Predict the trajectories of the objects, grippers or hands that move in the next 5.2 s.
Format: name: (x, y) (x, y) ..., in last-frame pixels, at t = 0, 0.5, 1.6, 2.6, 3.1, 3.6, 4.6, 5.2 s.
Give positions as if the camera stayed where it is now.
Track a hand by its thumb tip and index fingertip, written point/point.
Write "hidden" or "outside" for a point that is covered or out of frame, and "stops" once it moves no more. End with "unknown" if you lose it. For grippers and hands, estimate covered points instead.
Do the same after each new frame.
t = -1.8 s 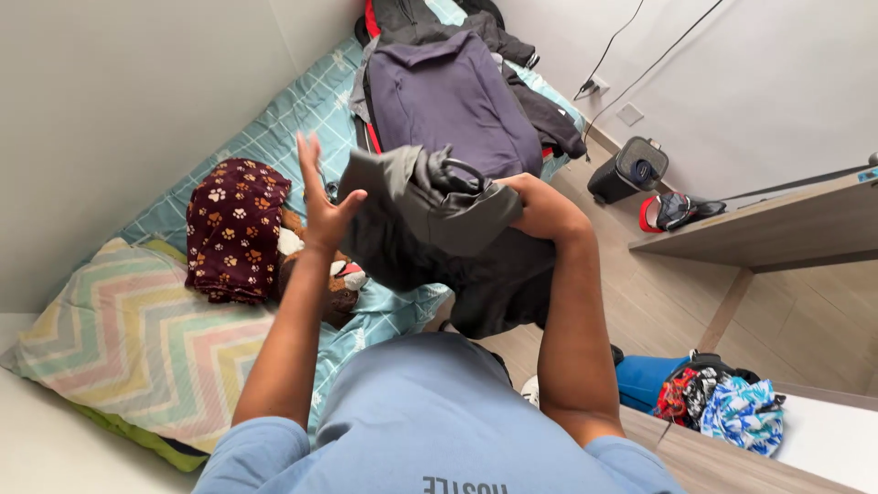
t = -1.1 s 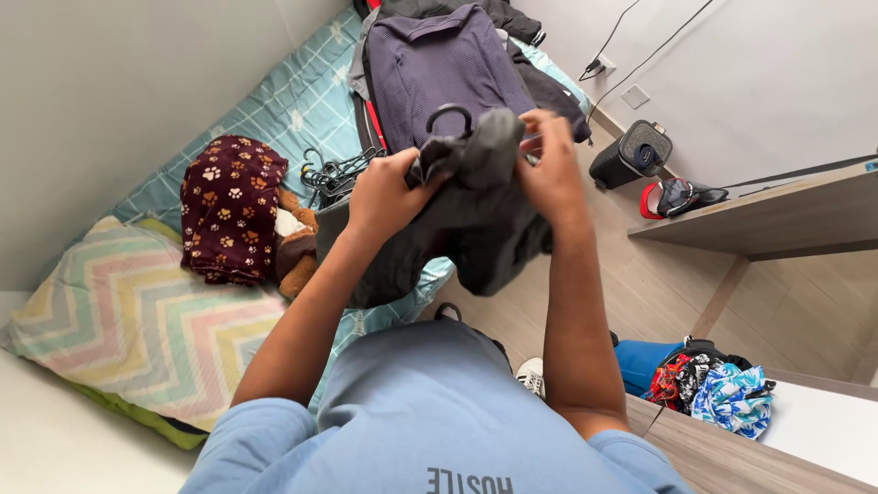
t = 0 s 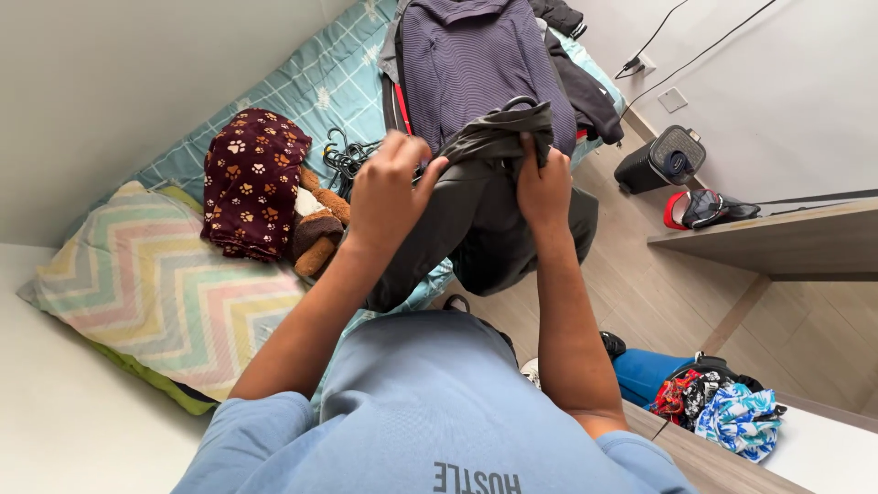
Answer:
dark gray jacket on a black hanger: (480, 203) (466, 214) (480, 222) (495, 221) (505, 226) (504, 220) (533, 225) (505, 215)
left hand: (446, 163)/(423, 157) (487, 205)/(489, 156) (493, 202)/(505, 160) (508, 186)/(502, 112) (510, 212)/(518, 168) (514, 179)/(505, 172) (487, 193)/(474, 177) (453, 163)/(443, 147)
right hand: (523, 132)/(522, 169) (503, 152)/(500, 165) (521, 150)/(525, 134) (499, 156)/(498, 163) (518, 147)/(546, 155) (511, 158)/(555, 135) (557, 204)/(568, 184) (534, 192)/(545, 174)

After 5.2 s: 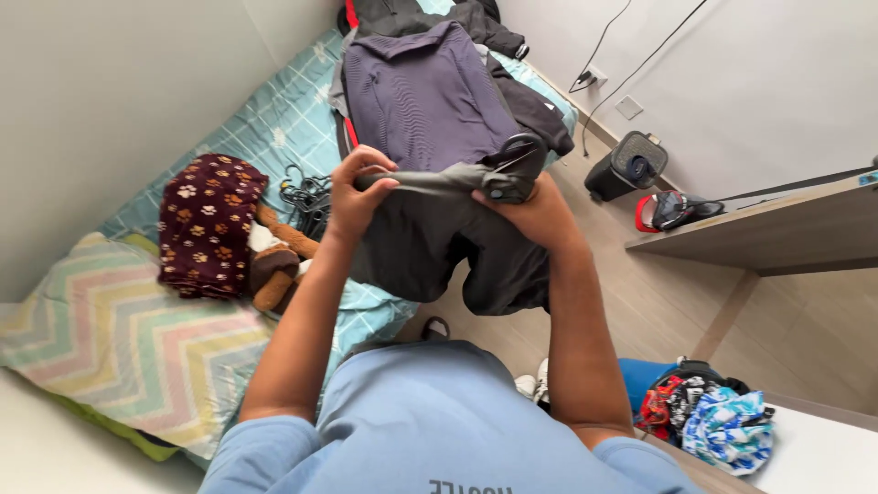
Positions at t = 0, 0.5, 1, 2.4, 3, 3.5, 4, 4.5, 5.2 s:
dark gray jacket on a black hanger: (453, 226) (448, 176) (435, 170) (410, 189) (401, 201) (450, 194) (405, 208) (464, 151) (387, 252)
left hand: (399, 180)/(389, 166) (376, 212)/(380, 199) (347, 219)/(330, 192) (327, 208)/(346, 208) (332, 196)/(291, 131) (340, 214)/(341, 198) (338, 186)/(295, 103) (331, 223)/(327, 205) (385, 222)/(371, 147)
right hand: (475, 201)/(486, 184) (477, 127)/(492, 116) (499, 119)/(520, 98) (448, 158)/(469, 134) (441, 168)/(463, 139) (500, 150)/(521, 134) (437, 187)/(459, 150) (536, 122)/(564, 118) (395, 210)/(397, 190)

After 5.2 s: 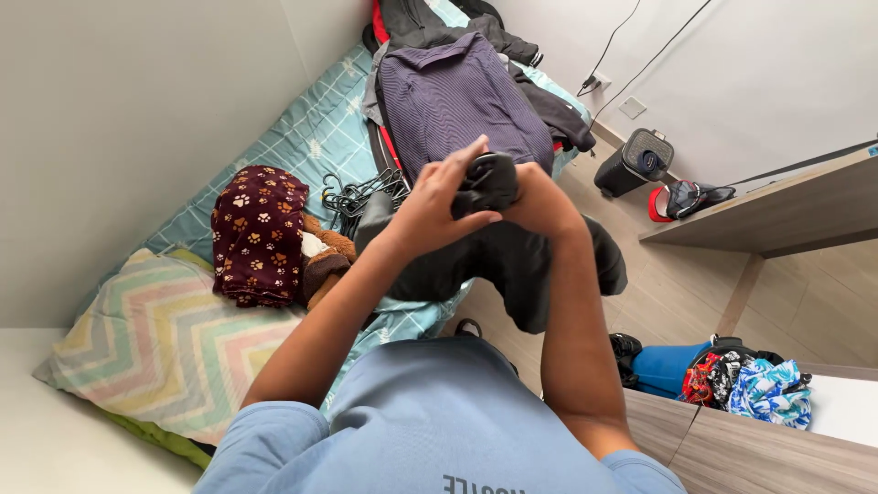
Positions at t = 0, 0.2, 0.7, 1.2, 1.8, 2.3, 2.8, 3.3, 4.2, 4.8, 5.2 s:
dark gray jacket on a black hanger: (487, 247) (482, 251) (461, 227) (456, 212) (445, 177) (427, 188) (440, 216) (446, 188) (452, 208) (432, 204) (447, 232)
left hand: (495, 216)/(480, 144) (495, 225)/(482, 161) (467, 197)/(468, 163) (468, 194)/(428, 167) (387, 156)/(379, 154) (412, 162)/(399, 168) (424, 162)/(403, 179) (431, 173)/(418, 172) (432, 182)/(415, 181) (412, 146)/(391, 167) (449, 203)/(422, 201)
right hand: (485, 207)/(485, 188) (481, 214)/(481, 191) (499, 200)/(515, 162) (535, 172)/(522, 167) (510, 194)/(528, 170) (571, 165)/(553, 150) (527, 183)/(537, 153) (536, 226)/(527, 239) (572, 182)/(556, 180) (498, 236)/(493, 236) (595, 169)/(576, 153)

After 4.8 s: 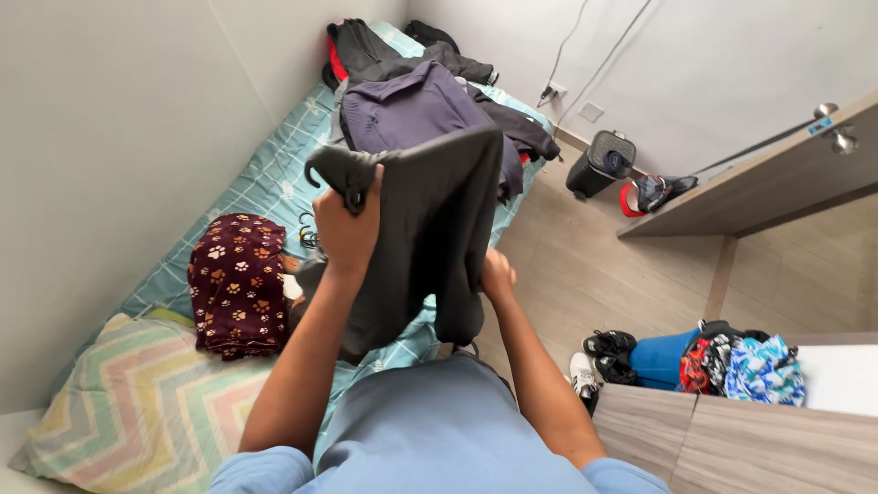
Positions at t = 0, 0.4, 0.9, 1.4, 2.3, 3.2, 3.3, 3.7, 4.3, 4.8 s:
dark gray jacket on a black hanger: (414, 226) (431, 252) (438, 226) (433, 243) (424, 230) (428, 250) (431, 254) (436, 200) (430, 231) (432, 241)
left hand: (387, 174)/(370, 196) (430, 224)/(404, 225) (406, 181)/(402, 207) (435, 213)/(407, 215) (426, 192)/(396, 191) (438, 198)/(404, 205) (451, 207)/(423, 211) (387, 156)/(391, 180) (443, 202)/(424, 205) (415, 194)/(397, 199)
right hand: (483, 250)/(479, 251) (565, 177)/(546, 163) (487, 242)/(502, 223) (566, 164)/(534, 160) (539, 175)/(502, 165) (554, 192)/(559, 182) (560, 174)/(555, 155) (482, 250)/(501, 221) (547, 201)/(540, 169) (541, 227)/(551, 221)

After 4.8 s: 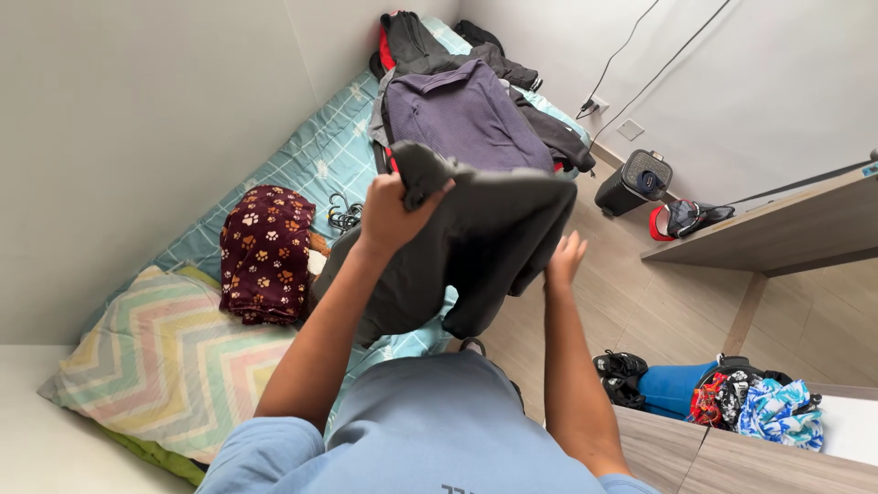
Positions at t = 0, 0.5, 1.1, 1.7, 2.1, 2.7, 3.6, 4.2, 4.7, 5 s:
dark gray jacket on a black hanger: (460, 236) (469, 213) (447, 254) (464, 239) (445, 236) (452, 259) (494, 235) (519, 226) (528, 218) (536, 223)
left hand: (448, 187)/(429, 190) (450, 178)/(437, 168) (467, 203)/(438, 188) (489, 206)/(455, 200) (468, 207)/(438, 195) (478, 222)/(452, 197) (437, 208)/(415, 184) (412, 233)/(408, 239) (452, 216)/(440, 181) (443, 236)/(438, 201)
right hand: (565, 235)/(576, 230) (528, 238)/(516, 231) (509, 263)/(501, 250) (568, 220)/(561, 196) (555, 236)/(564, 215) (471, 226)/(473, 197) (527, 210)/(531, 197) (587, 191)/(591, 177) (583, 197)/(591, 185) (595, 191)/(607, 184)

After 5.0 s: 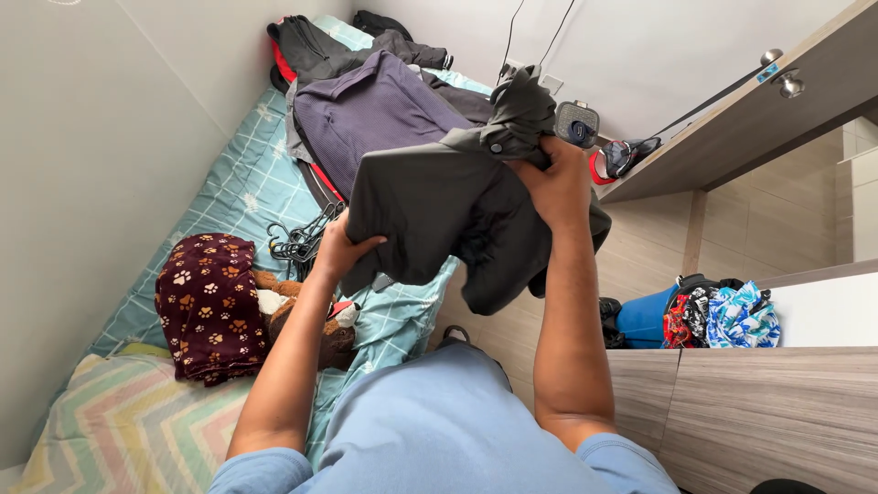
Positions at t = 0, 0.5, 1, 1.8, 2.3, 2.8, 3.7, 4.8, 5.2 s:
dark gray jacket on a black hanger: (466, 203) (471, 193) (476, 178) (443, 218) (454, 157) (428, 195) (477, 163) (442, 200) (453, 195)
left hand: (383, 239)/(369, 205) (371, 242)/(360, 221) (352, 252)/(344, 242) (354, 248)/(301, 205) (323, 231)/(310, 220) (324, 188)/(309, 170) (317, 204)/(324, 205) (296, 157)/(310, 132) (350, 184)/(390, 182)
right hand: (509, 159)/(520, 148) (531, 145)/(541, 140) (557, 131)/(566, 141) (478, 184)/(478, 167) (527, 119)/(531, 112) (472, 168)/(474, 154) (565, 108)/(569, 102) (503, 171)/(503, 155) (503, 154)/(505, 141)

